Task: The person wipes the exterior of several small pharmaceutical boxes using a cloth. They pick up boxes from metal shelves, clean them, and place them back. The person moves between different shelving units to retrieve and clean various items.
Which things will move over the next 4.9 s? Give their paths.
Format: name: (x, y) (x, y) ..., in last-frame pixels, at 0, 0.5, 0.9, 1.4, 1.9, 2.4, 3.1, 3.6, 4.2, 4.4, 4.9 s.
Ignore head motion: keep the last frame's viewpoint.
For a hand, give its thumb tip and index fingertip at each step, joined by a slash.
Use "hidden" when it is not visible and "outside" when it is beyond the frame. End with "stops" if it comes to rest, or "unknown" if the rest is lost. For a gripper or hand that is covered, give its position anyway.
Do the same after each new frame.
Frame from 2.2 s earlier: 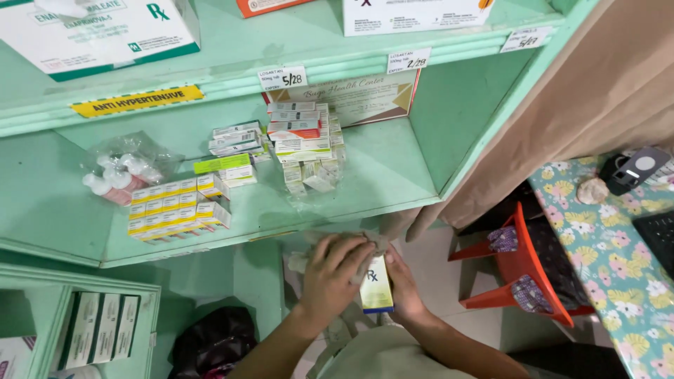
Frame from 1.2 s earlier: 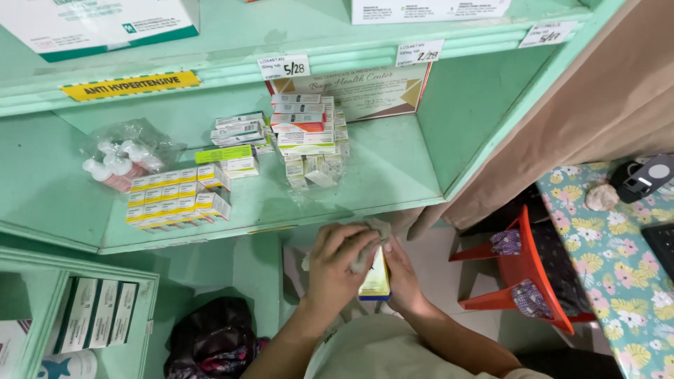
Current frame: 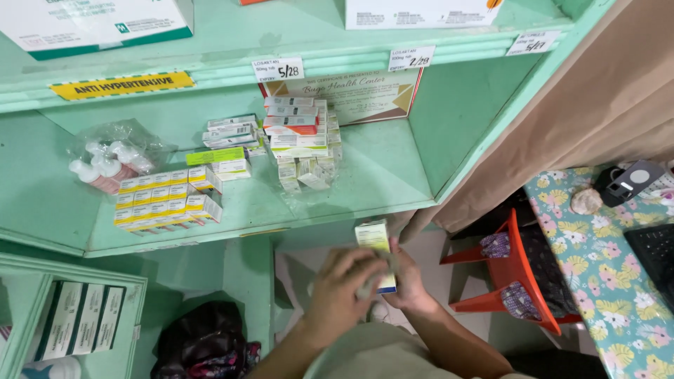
grey cleaning cloth: (374, 276) (376, 257) (386, 277) (388, 284) (385, 281) (379, 278) (366, 282) (373, 282) (375, 265) (384, 274) (431, 334)
white and yellow prednisone box: (376, 253) (377, 259) (382, 248) (383, 249) (377, 250) (373, 250) (384, 247) (382, 248) (384, 259) (387, 271) (419, 340)
left hand: (379, 277)/(384, 263) (368, 262)/(384, 248) (379, 290)/(397, 272) (386, 286)/(400, 278) (385, 284)/(392, 276) (378, 285)/(386, 267) (386, 294)/(395, 287) (382, 286)/(390, 279) (379, 259)/(386, 248) (388, 281)/(393, 267) (432, 337)/(448, 339)
right hand: (397, 241)/(379, 257) (383, 242)/(372, 234) (399, 236)/(372, 242) (396, 235)/(382, 223) (391, 239)/(372, 237) (391, 239)/(368, 227) (404, 233)/(371, 233) (398, 234)/(369, 242) (396, 253)/(379, 244) (380, 306)/(387, 290) (436, 341)/(448, 318)

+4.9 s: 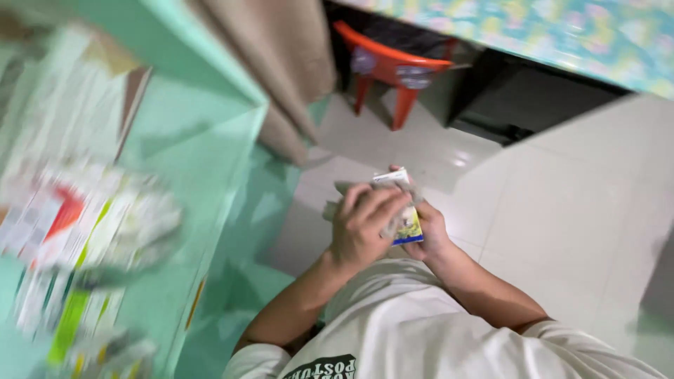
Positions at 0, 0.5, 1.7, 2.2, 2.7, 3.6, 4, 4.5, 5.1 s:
grey cleaning cloth: (398, 208) outside outside outside outside outside outside outside outside
white and yellow prednisone box: (400, 207) (583, 269) outside outside outside outside outside outside outside
left hand: (400, 208)/(408, 197) (670, 265)/outside outside outside outside outside outside outside outside
right hand: (409, 194)/(397, 170) (615, 262)/(612, 234) outside outside outside outside outside outside outside

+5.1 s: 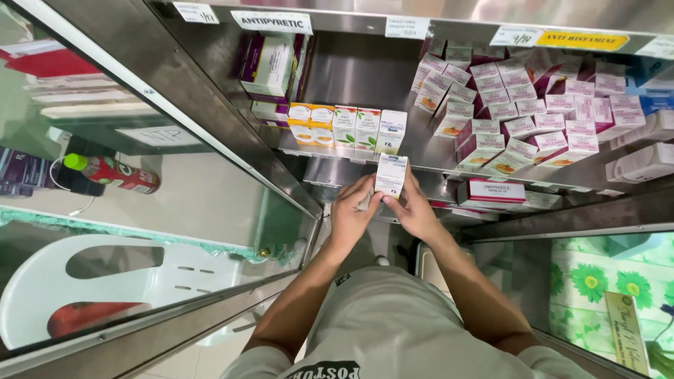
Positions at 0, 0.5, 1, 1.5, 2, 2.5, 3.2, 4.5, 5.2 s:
grey cleaning cloth: (363, 202) (361, 182) (363, 175) (361, 170) (357, 174) (357, 174) (338, 195) outside (366, 7)
white and yellow prednisone box: (391, 177) (389, 156) (391, 146) (390, 141) (389, 134) stops
left hand: (383, 192)/(377, 175) (378, 170)/(376, 157) (379, 164)/(377, 151) (376, 161)/(373, 147) (369, 170)/(369, 158) (368, 172)/(369, 159) (350, 192)/(349, 179) outside (406, 6)/outside
right hand: (386, 199)/(406, 161) (383, 175)/(397, 151) (384, 168)/(399, 144) (384, 162)/(401, 136) (385, 151)/(402, 127) (386, 146)/(402, 122) (386, 164)/(412, 138) outside outside

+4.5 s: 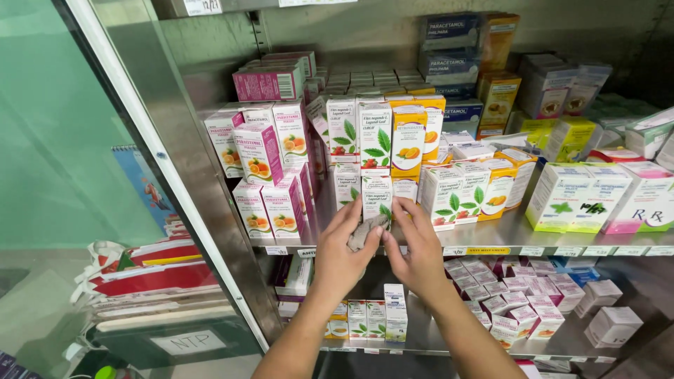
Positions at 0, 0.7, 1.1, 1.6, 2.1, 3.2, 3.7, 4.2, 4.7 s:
grey cleaning cloth: (365, 233) (378, 246) (443, 231) (447, 231) (443, 377) outside hidden hidden hidden
white lagundi syrup box with green leaves: (441, 197) (441, 197) (447, 191) (462, 206) (465, 334) outside hidden hidden hidden
left hand: (379, 230)/(362, 194) (397, 244)/(378, 210) (452, 233)/(438, 194) (450, 234)/(440, 193) (446, 360)/(441, 329) outside unknown
right hand: (383, 231)/(391, 202) (416, 229)/(419, 214) (459, 197)/(466, 173) (463, 219)/(473, 208) (479, 362)/(469, 307) unknown

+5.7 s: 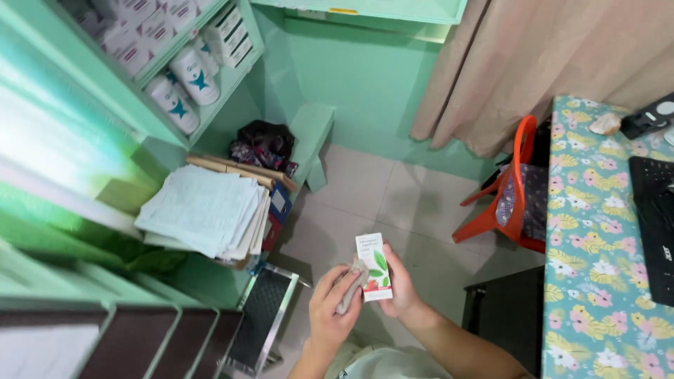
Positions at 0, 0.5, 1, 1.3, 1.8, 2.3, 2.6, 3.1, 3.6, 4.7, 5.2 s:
grey cleaning cloth: (353, 284) (350, 173) (388, 81) (381, 46) (371, 10) (384, 0) outside (383, 0) stops
white lagundi syrup box with green leaves: (373, 267) (369, 165) (396, 83) (395, 66) (390, 40) (406, 24) (396, 50) (395, 46) (398, 55) (398, 27) (404, 13)
left hand: (356, 287)/(356, 272) (349, 182)/(356, 163) (389, 90)/(400, 73) (390, 54)/(396, 41) (384, 25)/(390, 12) (394, 12)/(402, 2) (399, 7)/outside (395, 14)/(402, 2) (395, 11)/outside (390, 18)/(397, 12) (394, 13)/(399, 5)
right hand: (384, 247)/(369, 251) (384, 151)/(370, 145) (410, 72)/(388, 77) (409, 56)/(388, 62) (409, 23)/(395, 26) (430, 10)/(415, 10) (420, 30)/(404, 27) (418, 18)/(400, 19) (421, 26)/(401, 26) (420, 9)/(403, 10) outside/(393, 8)

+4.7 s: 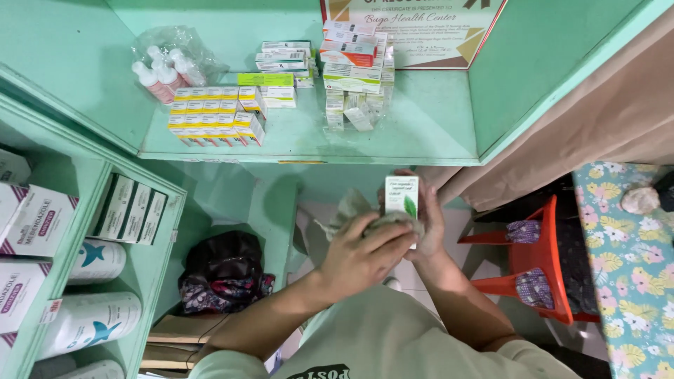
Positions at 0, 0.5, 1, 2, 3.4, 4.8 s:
grey cleaning cloth: (377, 219) (381, 218) (395, 233) (392, 240) (385, 238) (397, 231)
left hand: (403, 243)/(414, 234) (410, 241)/(419, 233) (409, 248)/(420, 242) (405, 255)/(414, 250) (398, 251)/(403, 246) (406, 242)/(413, 239)
right hand: (434, 186)/(398, 167) (439, 178)/(388, 182) (433, 178)/(399, 187) (431, 184)/(402, 196) (424, 196)/(384, 197) (430, 184)/(406, 160)

